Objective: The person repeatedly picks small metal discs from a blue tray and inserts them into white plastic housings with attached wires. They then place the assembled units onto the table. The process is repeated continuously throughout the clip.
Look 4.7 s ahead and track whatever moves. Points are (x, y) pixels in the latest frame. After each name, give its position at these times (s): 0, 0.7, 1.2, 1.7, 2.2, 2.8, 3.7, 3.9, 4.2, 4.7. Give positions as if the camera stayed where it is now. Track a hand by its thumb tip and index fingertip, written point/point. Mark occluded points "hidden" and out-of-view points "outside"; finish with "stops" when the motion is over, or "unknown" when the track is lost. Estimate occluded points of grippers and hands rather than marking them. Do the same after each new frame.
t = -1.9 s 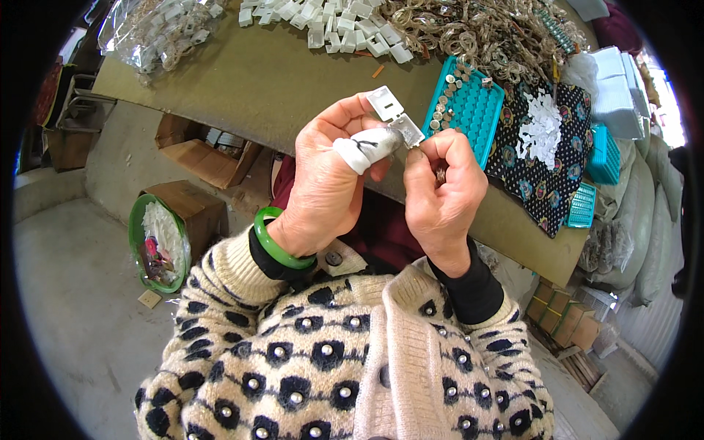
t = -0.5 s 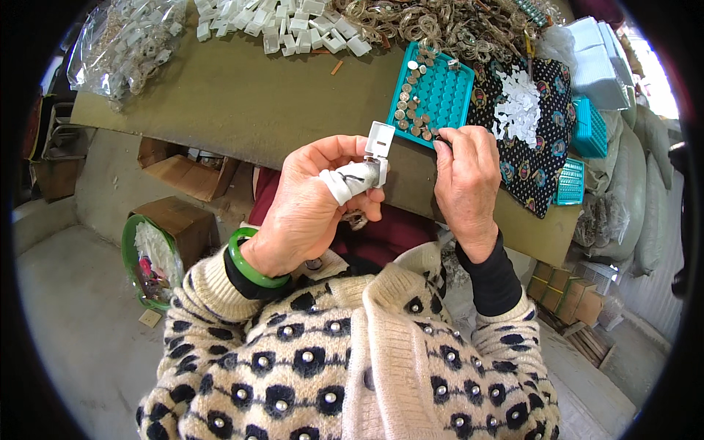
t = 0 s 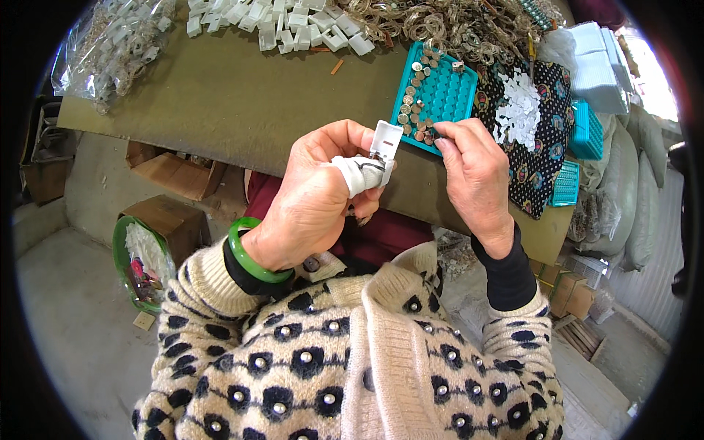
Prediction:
white plastic housing with coiled wire: (383, 152) (390, 137) (396, 132) (395, 131) (393, 142) (392, 137) (402, 143) (402, 144) (400, 145) (399, 139)
small metal button cell: hidden (433, 139) (441, 122) (422, 143) (396, 157) (387, 151) (402, 155) (399, 157) (395, 158) hidden
left hand: (379, 163)/(375, 152) (380, 152)/(389, 129) (392, 155)/(393, 125) (393, 154)/(393, 128) (386, 163)/(390, 137) (386, 160)/(386, 135) (395, 162)/(396, 141) (394, 166)/(396, 142) (394, 167)/(395, 144) (391, 159)/(389, 143)
right hand: (443, 142)/(442, 129) (439, 144)/(442, 135) (447, 125)/(446, 117) (428, 151)/(432, 138) (403, 164)/(407, 152) (403, 161)/(398, 146) (414, 160)/(418, 151) (414, 159)/(416, 150) (419, 167)/(411, 153) (428, 159)/(422, 146)

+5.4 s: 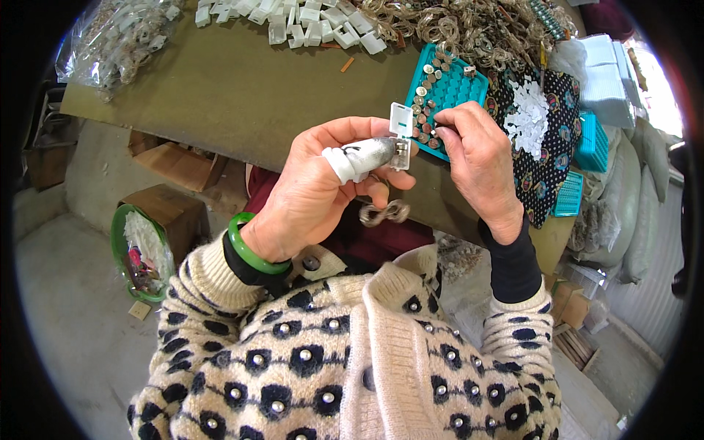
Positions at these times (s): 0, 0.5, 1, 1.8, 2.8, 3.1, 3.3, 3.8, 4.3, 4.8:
white plastic housing with coiled wire: (400, 135) (420, 139) (420, 148) (408, 141) (413, 156) (413, 173) (410, 172) (396, 148) (385, 149) (381, 150)
small metal button cell: (436, 124) (436, 147) (425, 157) hidden hidden hidden hidden hidden hidden hidden
left hand: (377, 141)/(394, 128) (388, 149)/(408, 133) (393, 165)/(412, 140) (386, 165)/(397, 143) (382, 156)/(392, 139) (390, 156)/(393, 155) (390, 156)/(388, 163) (373, 141)/(382, 135) (368, 147)/(377, 134) (358, 148)/(369, 129)
right hand: (442, 131)/(443, 123) (443, 150)/(450, 144) (433, 158)/(442, 153) (415, 152)/(410, 105) (404, 176)/(413, 141) (393, 177)/(409, 148) (392, 176)/(409, 148) (469, 297)/(482, 279) outside (551, 434)/(545, 422)

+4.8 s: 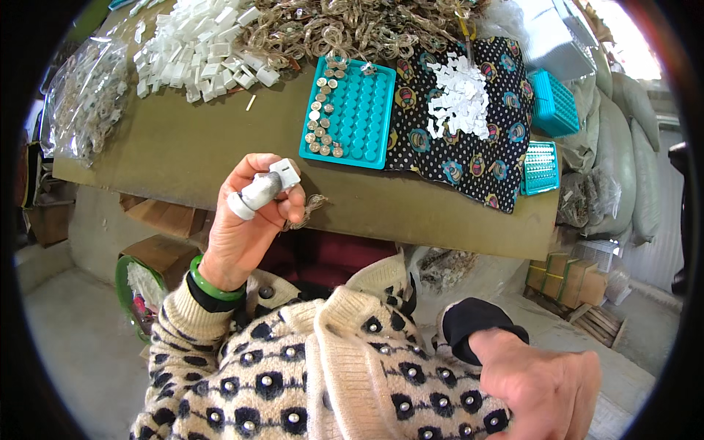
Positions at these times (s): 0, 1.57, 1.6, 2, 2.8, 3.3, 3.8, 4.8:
white plastic housing with coiled wire: (285, 174) (287, 192) (286, 192) (285, 197) (278, 172) (281, 176) (270, 190) (247, 222)
coiled light wire with small circuit board: hidden hidden hidden hidden (366, 56) (376, 47) (317, 114) (286, 198)
left hand: (258, 178)/(273, 157) (257, 189)/(289, 168) (258, 189)/(289, 167) (265, 192)/(282, 174) (261, 145)/(285, 140) (279, 152)/(289, 135) (272, 144)/(279, 130) (236, 182)/(253, 177)
right hand: outside (321, 183)/(320, 176) (321, 183)/(319, 177) (312, 190)/(308, 187) (364, 59)/(378, 59) (364, 50)/(360, 61) (335, 134)/(344, 56) (293, 176)/(292, 172)

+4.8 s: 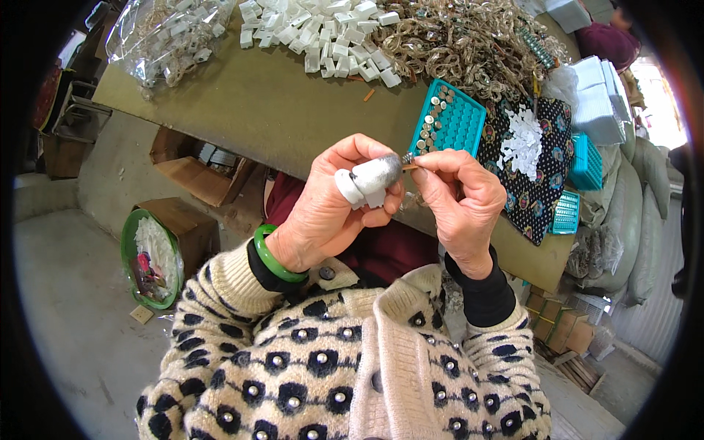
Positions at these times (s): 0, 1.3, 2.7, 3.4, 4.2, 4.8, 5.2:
white plastic housing with coiled wire: (375, 198) (381, 196) hidden hidden (384, 164) (378, 166) (375, 167)
white hinged plastic housing: hidden hidden (386, 136) (396, 139) (416, 153) (409, 141) (407, 149)
coiled light wire with small circuit board: (414, 187) (422, 207) (439, 193) (446, 202) (453, 229) (452, 205) (434, 206)
left hand: (381, 160)/(389, 160) (391, 143)/(403, 168) (378, 150)/(391, 106) (383, 156)/(397, 132) (397, 172)/(404, 149) (403, 161)/(402, 144) (403, 160)/(395, 145)
right hand: (418, 171)/(420, 167) (419, 182)/(428, 170) (441, 143)/(429, 136) (442, 150)/(437, 140) (439, 177)/(441, 174) (426, 178)/(433, 172) (421, 171)/(429, 169)

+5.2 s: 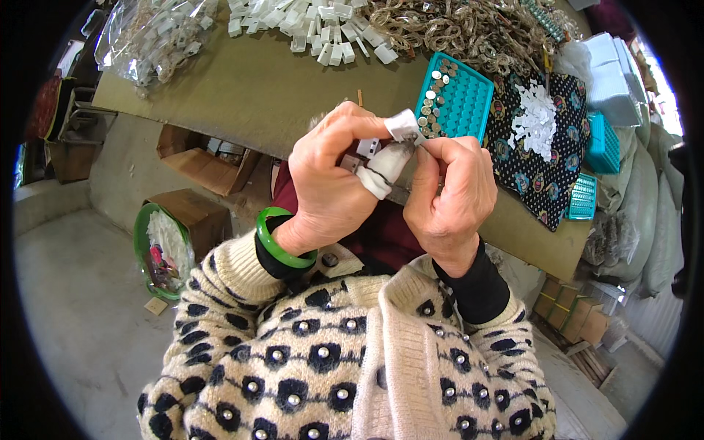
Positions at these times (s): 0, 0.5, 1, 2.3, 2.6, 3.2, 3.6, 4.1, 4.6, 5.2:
white plastic housing with coiled wire: (368, 147) (361, 148) (354, 148) hidden hidden (360, 124) (358, 129) (367, 141) hidden hidden
white hinged plastic housing: (404, 126) (380, 114) (399, 128) (386, 119) (381, 114) (397, 112) (401, 111) (412, 124) (404, 133) (402, 104)
coiled light wire with small circuit board: (436, 188) (412, 190) hidden (376, 178) (373, 177) (373, 174) (380, 170) (385, 189) (390, 208) (390, 176)
small metal button cell: hidden hidden hidden (457, 93) (470, 87) (456, 91) (455, 91) (411, 136) hidden hidden
left hand: (399, 138)/(389, 122) (369, 121)/(384, 104) (390, 150)/(391, 128) (387, 125)/(382, 121) (382, 121)/(384, 115) (385, 123)/(393, 109) (394, 135)/(398, 106) (408, 148)/(409, 125) (401, 147)/(398, 137) (382, 117)/(397, 103)
right hand: (422, 150)/(429, 147) (405, 150)/(406, 152) (409, 151)/(403, 136) (465, 89)/(469, 85) (470, 88)/(472, 85) (463, 95)/(459, 89) (460, 94)/(458, 88) (418, 143)/(422, 130) (453, 124)/(445, 113) (448, 76)/(451, 73)

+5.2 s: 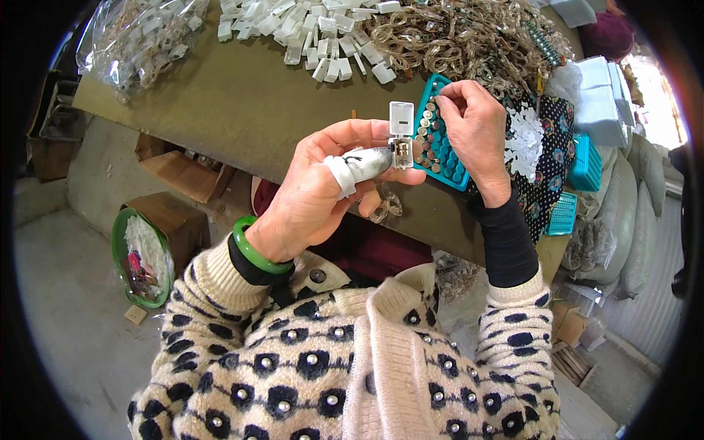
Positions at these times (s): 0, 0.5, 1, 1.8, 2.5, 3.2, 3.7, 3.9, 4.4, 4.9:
white hinged plastic housing: (401, 134) (404, 140) (407, 153) (418, 168) (400, 167) (408, 190) (411, 190) (402, 181) (395, 174) (395, 181)
coiled light wire with small circuit board: (385, 207) (378, 209) (379, 218) (385, 231) (371, 228) (382, 233) (385, 235) (382, 226) (378, 220) (389, 218)
small metal button cell: (436, 99) (413, 148) (406, 168) hidden hidden hidden hidden hidden hidden hidden
left hand: (381, 147)/(396, 131) (379, 156)/(392, 137) (385, 165)/(396, 149) (387, 173)/(399, 161) (370, 167)/(376, 153) (395, 170)/(383, 185) (383, 177)/(389, 182) (383, 174)/(388, 178) (368, 160)/(375, 164) (373, 175)/(380, 162)
right hand: (442, 97)/(445, 94) (414, 151)/(425, 142) (410, 171)/(419, 162) (429, 160)/(429, 139) (391, 182)/(400, 146) (385, 193)/(409, 171) (395, 191)/(414, 177) (387, 181)/(407, 168) (388, 184)/(397, 150) (499, 172)/(502, 166)

